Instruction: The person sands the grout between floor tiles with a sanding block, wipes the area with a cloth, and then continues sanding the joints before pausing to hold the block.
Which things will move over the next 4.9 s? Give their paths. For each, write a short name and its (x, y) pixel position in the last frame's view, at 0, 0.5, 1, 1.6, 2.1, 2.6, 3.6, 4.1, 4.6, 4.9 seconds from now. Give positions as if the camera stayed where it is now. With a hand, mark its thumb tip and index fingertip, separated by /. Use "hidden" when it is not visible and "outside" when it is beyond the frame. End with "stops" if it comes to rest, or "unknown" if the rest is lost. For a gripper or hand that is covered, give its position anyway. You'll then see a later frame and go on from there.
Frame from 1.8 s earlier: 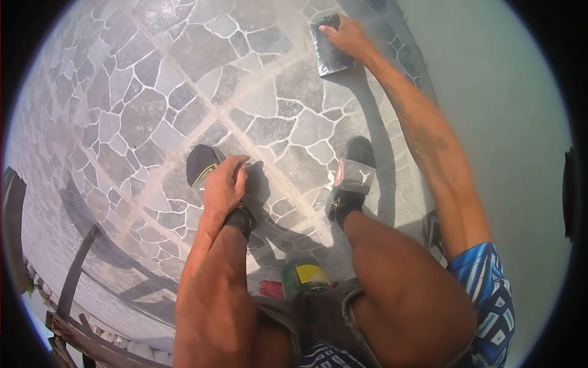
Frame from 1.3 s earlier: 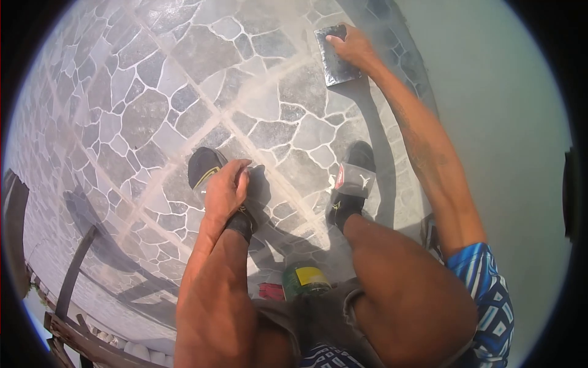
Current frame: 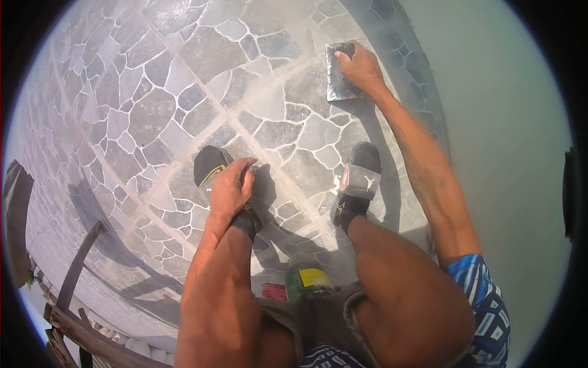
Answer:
black rectangular sanding block: (342, 73) (325, 60) (316, 55) (355, 46) (290, 85) (317, 85) (336, 63) (333, 55) (340, 43) (341, 44)
right hand: (337, 52)/(343, 47) (323, 42)/(331, 37) (308, 36)/(318, 30) (354, 29)/(364, 33) (277, 73)/(286, 57) (309, 66)/(322, 57) (341, 67)/(341, 61) (334, 67)/(337, 61) (342, 52)/(344, 46) (345, 52)/(347, 50)

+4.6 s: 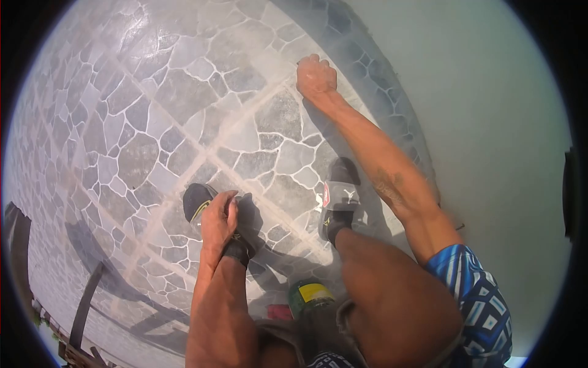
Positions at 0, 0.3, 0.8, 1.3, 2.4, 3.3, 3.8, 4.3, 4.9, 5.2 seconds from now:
black rectangular sanding block: (300, 67) (302, 67) (309, 90) (334, 74) (337, 78) (325, 63) (329, 73) (310, 67) (308, 80) (302, 76)
right hand: (304, 75)/(305, 69) (306, 75)/(309, 72) (313, 100)/(310, 77) (333, 66)/(347, 67) (336, 62)/(349, 62) (327, 52)/(338, 57) (330, 58)/(342, 60) (314, 56)/(320, 58) (314, 71)/(317, 73) (308, 67)/(314, 72)

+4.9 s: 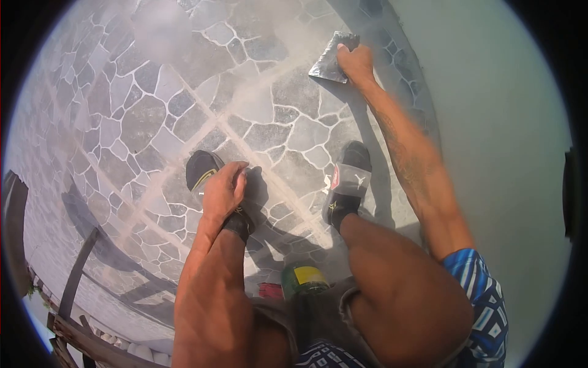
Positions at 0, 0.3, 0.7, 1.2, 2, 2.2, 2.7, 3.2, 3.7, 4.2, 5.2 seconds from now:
black rectangular sanding block: (333, 58) (326, 53) (326, 61) (320, 67) (333, 50) (340, 61) (337, 49) (342, 45) (359, 42) (341, 26) (329, 33)
right hand: (340, 49)/(342, 53) (335, 45)/(339, 51) (333, 48)/(336, 53) (332, 50)/(333, 57) (344, 43)/(350, 47) (346, 46)/(353, 49) (345, 39)/(348, 45) (345, 38)/(352, 44) (349, 33)/(362, 34) (349, 27)/(338, 20) (336, 33)/(333, 25)

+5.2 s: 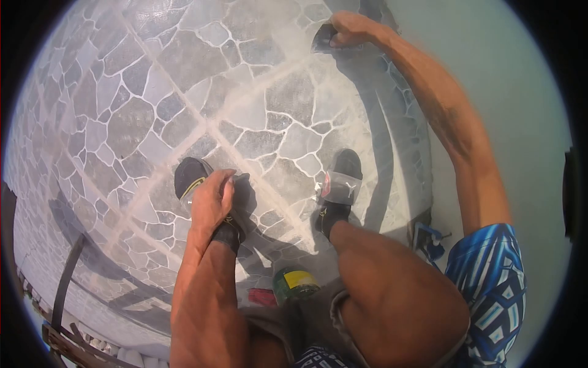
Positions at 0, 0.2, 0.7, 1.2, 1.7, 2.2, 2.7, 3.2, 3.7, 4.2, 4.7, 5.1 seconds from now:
black rectangular sanding block: (328, 39) (331, 21) (324, 24) (337, 23) (356, 29) (368, 26) (364, 28) (359, 40) (284, 73) (276, 58) (286, 55) (287, 56)
right hand: (335, 39)/(333, 31) (336, 30)/(327, 25) (328, 41)/(325, 35) (340, 43)/(333, 33) (361, 32)/(354, 20) (365, 29)/(371, 20) (355, 37)/(359, 25) (353, 36)/(353, 23) (281, 74)/(289, 61) (288, 56)/(278, 46) (294, 47)/(280, 42) (299, 47)/(296, 43)

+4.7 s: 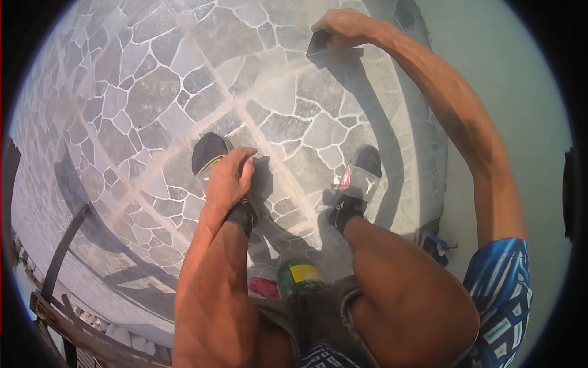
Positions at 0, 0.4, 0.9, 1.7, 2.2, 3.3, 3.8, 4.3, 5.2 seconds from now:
black rectangular sanding block: (322, 44) (322, 46) (317, 35) (338, 35) (324, 32) (347, 36) (325, 35) (352, 121) (529, 263)
left hand: (249, 159)/(252, 150) (249, 160)/(252, 153) (249, 161)/(253, 152) (251, 163)/(254, 155) (249, 161)/(253, 153) (248, 160)/(252, 153) (248, 161)/(252, 152) (250, 162)/(254, 153) outside/(217, 280)
right hand: (331, 38)/(318, 32) (335, 39)/(332, 35) (330, 36)/(331, 32) (342, 49)/(337, 38) (321, 46)/(316, 37) (335, 26)/(343, 27) (313, 25)/(323, 29) (355, 117)/(358, 105) (532, 273)/(541, 250)

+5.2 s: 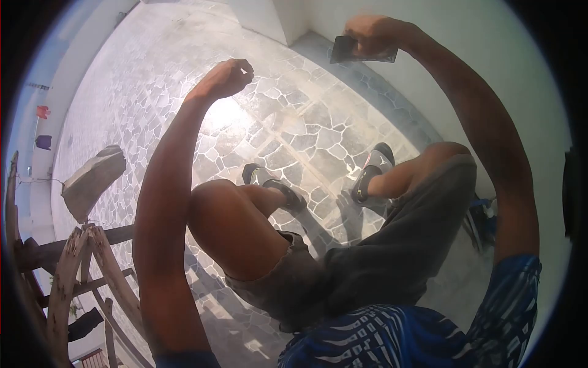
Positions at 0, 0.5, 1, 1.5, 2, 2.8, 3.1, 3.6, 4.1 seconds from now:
black rectangular sanding block: (355, 51) (362, 84) (351, 79) (348, 80) stops
left hand: (249, 77)/(249, 75) (266, 99)/(266, 96) (267, 99)/(266, 97) (270, 99)/(269, 97) stops
right hand: (361, 48)/(354, 43) (370, 83)/(369, 82) (360, 79)/(360, 77) (358, 80)/(357, 77) stops

